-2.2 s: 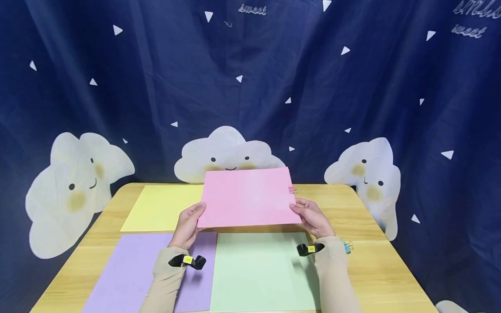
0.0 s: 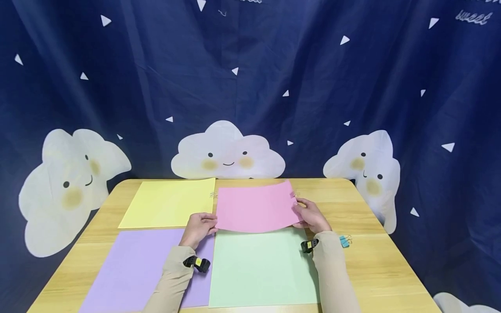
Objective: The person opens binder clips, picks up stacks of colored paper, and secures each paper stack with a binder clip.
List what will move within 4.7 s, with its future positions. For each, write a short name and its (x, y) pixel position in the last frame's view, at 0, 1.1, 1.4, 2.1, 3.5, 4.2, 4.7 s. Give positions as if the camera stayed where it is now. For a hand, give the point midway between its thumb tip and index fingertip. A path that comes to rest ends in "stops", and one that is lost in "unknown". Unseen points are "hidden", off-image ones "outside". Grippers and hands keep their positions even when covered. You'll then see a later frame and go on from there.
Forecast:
left hand: (215, 221) (217, 216) (217, 215) (219, 214) (168, 216) (99, 266) (108, 273)
right hand: (293, 203) (295, 205) (294, 207) (295, 208) (315, 195) (349, 214) (353, 230)

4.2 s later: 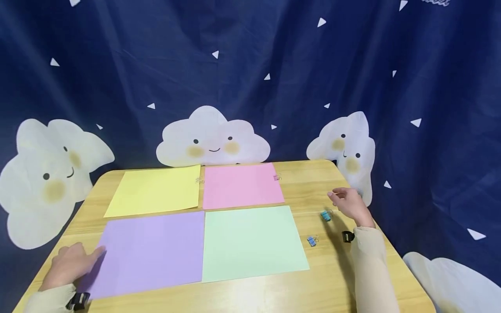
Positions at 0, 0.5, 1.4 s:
left hand: (89, 256) (99, 262) (102, 263)
right hand: (329, 192) (333, 207) (331, 217)

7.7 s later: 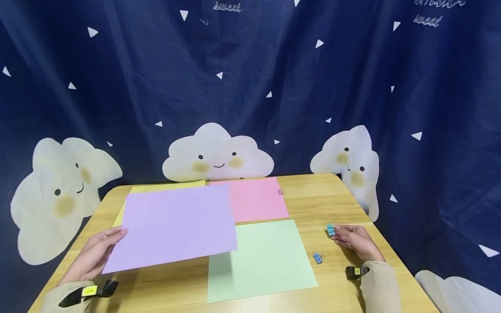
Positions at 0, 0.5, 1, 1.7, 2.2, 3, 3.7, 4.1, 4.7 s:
teal binder clip: (330, 230) (331, 230) (331, 231) (331, 227) (322, 196) (291, 194) (287, 193) (284, 193) (277, 195)
right hand: (334, 230) (335, 230) (335, 230) (334, 227) (326, 194) (295, 192) (291, 192) (288, 192) (281, 195)

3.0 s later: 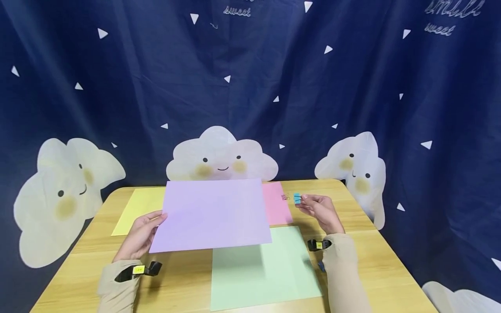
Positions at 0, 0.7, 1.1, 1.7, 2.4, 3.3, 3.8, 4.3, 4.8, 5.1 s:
purple paper stack: (213, 214) (214, 213) (213, 211) (215, 211) (219, 214) (220, 214) stops
teal binder clip: (297, 199) (293, 198) (290, 199) (283, 200) (275, 203) (271, 204) stops
left hand: (165, 216) (165, 215) (165, 214) (166, 214) (172, 215) stops
right hand: (301, 197) (297, 197) (294, 197) (287, 200) (278, 203) (275, 204) stops

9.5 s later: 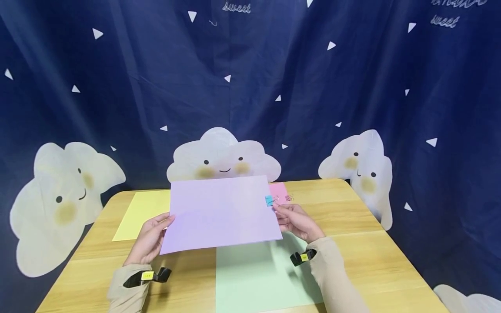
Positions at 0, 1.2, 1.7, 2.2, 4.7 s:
purple paper stack: (220, 213) (216, 213) (220, 212) (224, 211) (158, 254)
teal binder clip: (269, 201) (265, 201) (267, 198) (270, 199) (212, 237)
left hand: (172, 216) (168, 215) (170, 214) (173, 218) (101, 268)
right hand: (270, 209) (262, 219) (263, 215) (264, 214) (208, 255)

